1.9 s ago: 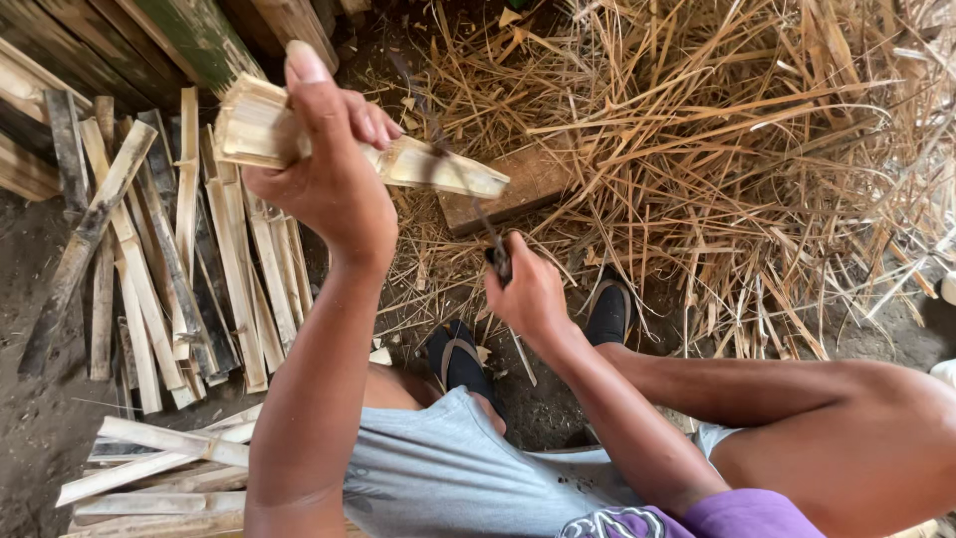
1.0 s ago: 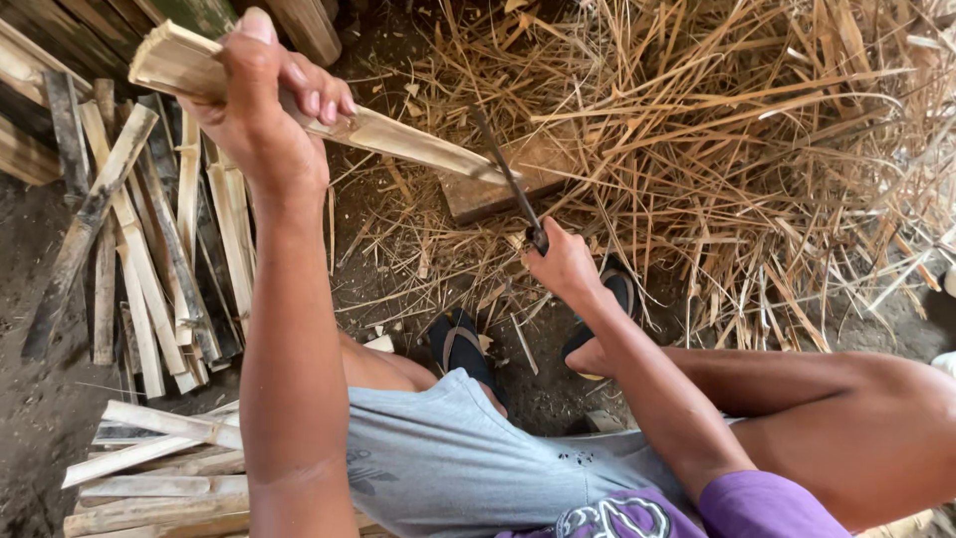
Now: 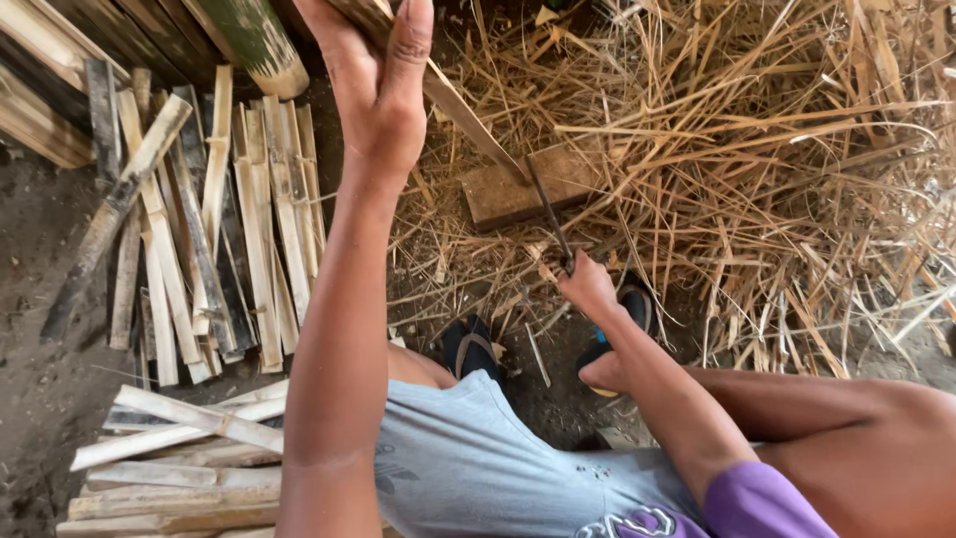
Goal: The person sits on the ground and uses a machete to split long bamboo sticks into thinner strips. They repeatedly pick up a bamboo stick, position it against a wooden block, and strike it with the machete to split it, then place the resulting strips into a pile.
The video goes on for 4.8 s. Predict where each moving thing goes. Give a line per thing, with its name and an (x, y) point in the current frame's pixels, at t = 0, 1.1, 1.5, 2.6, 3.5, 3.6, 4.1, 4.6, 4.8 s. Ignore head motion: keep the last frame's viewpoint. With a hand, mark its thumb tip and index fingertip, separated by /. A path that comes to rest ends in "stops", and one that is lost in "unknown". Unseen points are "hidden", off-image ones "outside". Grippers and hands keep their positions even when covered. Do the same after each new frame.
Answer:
machete: (554, 224) (544, 212) (537, 212) (284, 374) (290, 350) (280, 356) (299, 330) (307, 296) (340, 246)
pale bamboo strip: (438, 87) (449, 85) (451, 85) (213, 436) (215, 423) (214, 427) (236, 405) stops
right hand: (548, 271)/(559, 263) (541, 254)/(556, 234) (527, 261)/(540, 252) (348, 393)/(350, 375) (343, 380)/(350, 366) (341, 382)/(347, 368) (342, 366)/(353, 356) (350, 340)/(361, 332) (375, 306)/(389, 299)

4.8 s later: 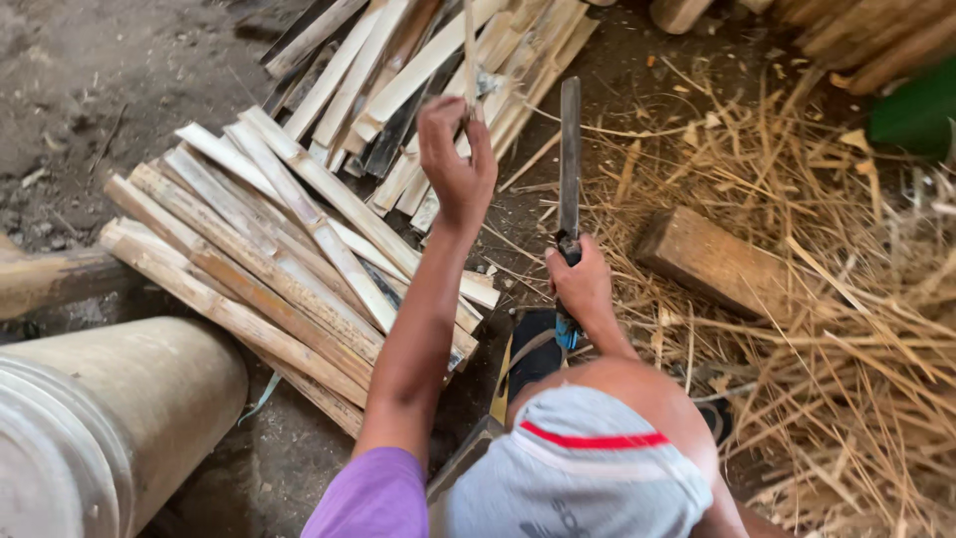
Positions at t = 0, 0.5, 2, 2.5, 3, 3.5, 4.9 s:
machete: (569, 179) (688, 227) (827, 297) (807, 271) (764, 246) (734, 232) (775, 282)
gray-stained bamboo strip: (471, 67) hidden (878, 255) (906, 223) (843, 166) (798, 150) (807, 247)
left hand: (473, 110)/(465, 108) outside outside outside outside outside outside
right hand: (547, 251)/(559, 255) (641, 292)/(652, 296) (757, 377)/(771, 381) (740, 355)/(756, 356) (710, 350)/(726, 347) (696, 327)/(716, 320) (725, 346)/(758, 336)

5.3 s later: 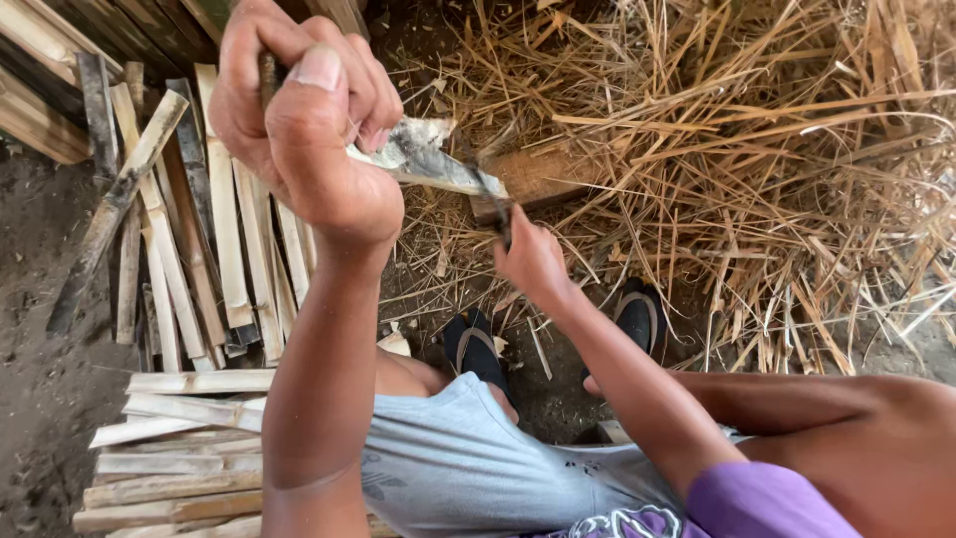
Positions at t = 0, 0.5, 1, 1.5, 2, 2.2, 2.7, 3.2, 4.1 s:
machete: (490, 194) (506, 198) (538, 201) (489, 141) (497, 164) (522, 194) (468, 171) (535, 199) (517, 206)
gray-stained bamboo strip: (403, 154) (367, 131) (384, 79) (437, 136) (423, 145) (402, 139) (375, 136) (362, 116) (356, 100)
left hand: (293, 51)/(312, 78) (249, 30)/(293, 66) outside (368, 45)/(407, 69) (371, 36)/(379, 68) (320, 2)/(331, 70) (261, 20)/(291, 83) outside/(268, 78) outside
right hand: (503, 243)/(515, 226) (503, 250)/(521, 218) (538, 246)/(548, 241) (533, 262)/(549, 242) (538, 262)/(549, 240) (541, 263)/(552, 239) (523, 262)/(532, 242) (541, 258)/(557, 230) (535, 264)/(547, 243)

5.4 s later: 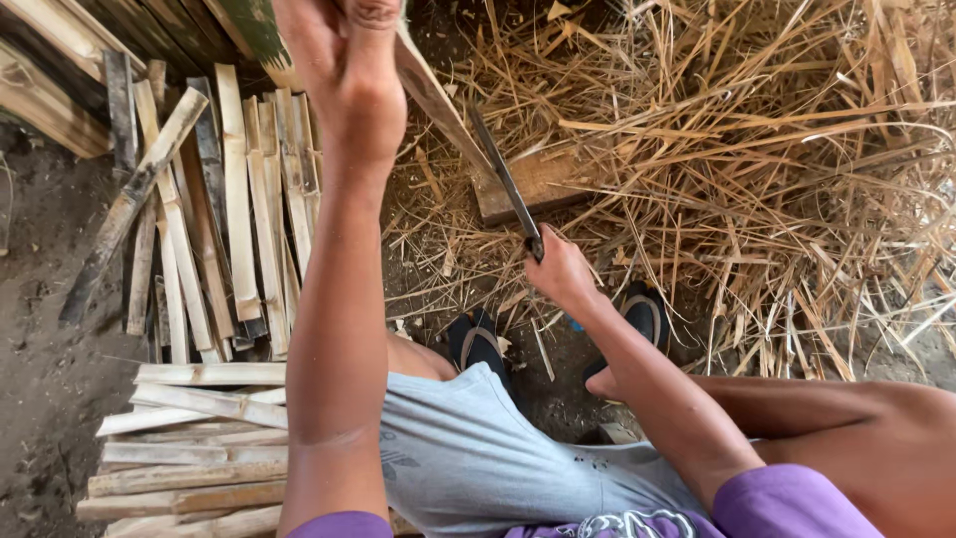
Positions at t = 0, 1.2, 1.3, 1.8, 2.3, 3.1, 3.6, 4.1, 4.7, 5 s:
machete: (508, 184) (508, 154) (509, 165) (518, 193) (520, 200) (634, 199) (564, 220) (501, 173) (455, 153) (535, 157)
gray-stained bamboo strip: (420, 82) (468, 114) (467, 113) (423, 95) (397, 88) (502, 172) (426, 106) (428, 128) (417, 112) (429, 98)
left hand: outside (448, 11)/(420, 1) (440, 8)/outside outside outside (475, 92)/(487, 97) (387, 26)/(396, 32) (351, 69)/(344, 46) (343, 64)/(301, 18) (365, 35)/outside
right hand: (528, 260)/(539, 240) (524, 263)/(536, 253) (523, 264)/(534, 252) (531, 261)/(541, 246) (533, 261)/(547, 237) (607, 257)/(617, 251) (573, 281)/(578, 264) (530, 273)/(543, 260) (525, 248)/(536, 231) (540, 231)/(556, 207)

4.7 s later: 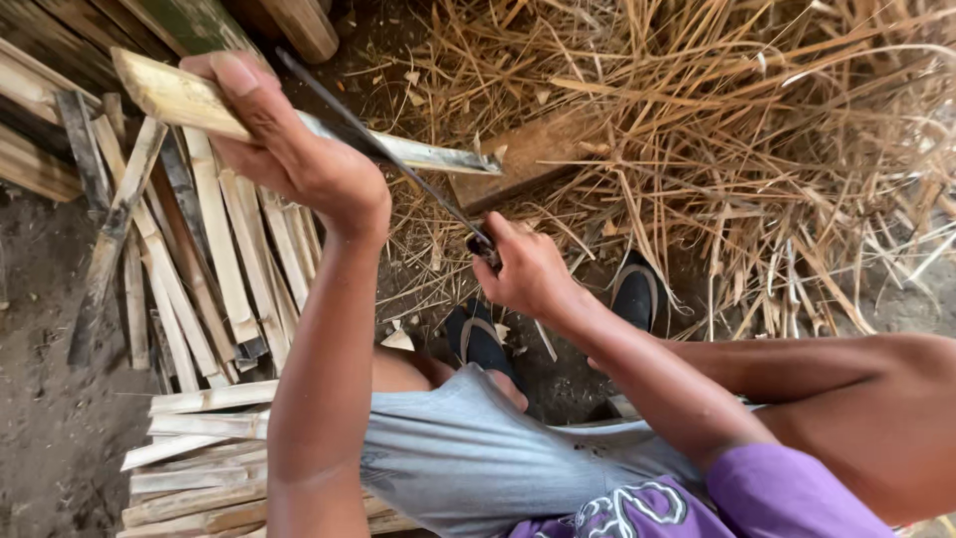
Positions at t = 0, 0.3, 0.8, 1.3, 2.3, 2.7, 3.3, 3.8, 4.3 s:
machete: (406, 164) (490, 156) (500, 171) (468, 168) (409, 150) (480, 170) (523, 188) (526, 184) (487, 176)
gray-stained bamboo strip: (344, 138) (348, 124) (338, 114) (353, 151) (346, 137) (339, 142) (378, 144) (357, 147) (347, 144)
left hand: (254, 104)/(204, 64) (265, 73)/(257, 37) (249, 47)/(236, 9) (247, 85)/(282, 111) (238, 80)/(274, 112) (225, 79)/(264, 109) (291, 78)/(337, 83) (252, 65)/(303, 121) (251, 62)/(283, 108)
right hand: (492, 250)/(501, 231) (507, 229)/(520, 202) (515, 234)/(530, 200) (504, 258)/(514, 242) (489, 227)/(495, 201) (517, 225)/(526, 206) (539, 261)/(553, 245) (529, 247)/(547, 224) (512, 252)/(524, 235)

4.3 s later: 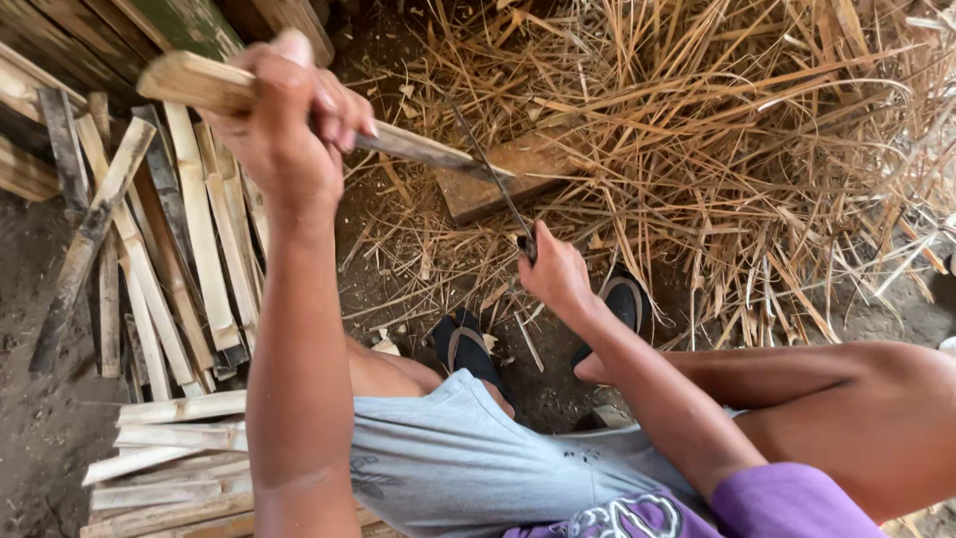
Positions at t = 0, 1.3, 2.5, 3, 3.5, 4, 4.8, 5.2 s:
machete: (494, 176) (544, 212) (488, 144) (488, 151) (512, 171) (523, 188) (284, 374) (268, 409)
gray-stained bamboo strip: (370, 134) (387, 104) (431, 105) (406, 94) (390, 94) (410, 88) (192, 453) (203, 513)
left hand: (284, 50)/(311, 96) (339, 24)/(321, 28) (396, 17)/outside (347, 0)/outside outside (412, 34)/(326, 25) (189, 434)/(141, 468) (245, 478)/(197, 527)
right hand: (516, 251)/(529, 235) (552, 262)/(561, 251) (520, 262)/(533, 252) (527, 241)/(540, 214) (536, 241)/(553, 205) (537, 247)/(554, 219) (359, 387)/(357, 364) (338, 418)/(332, 393)

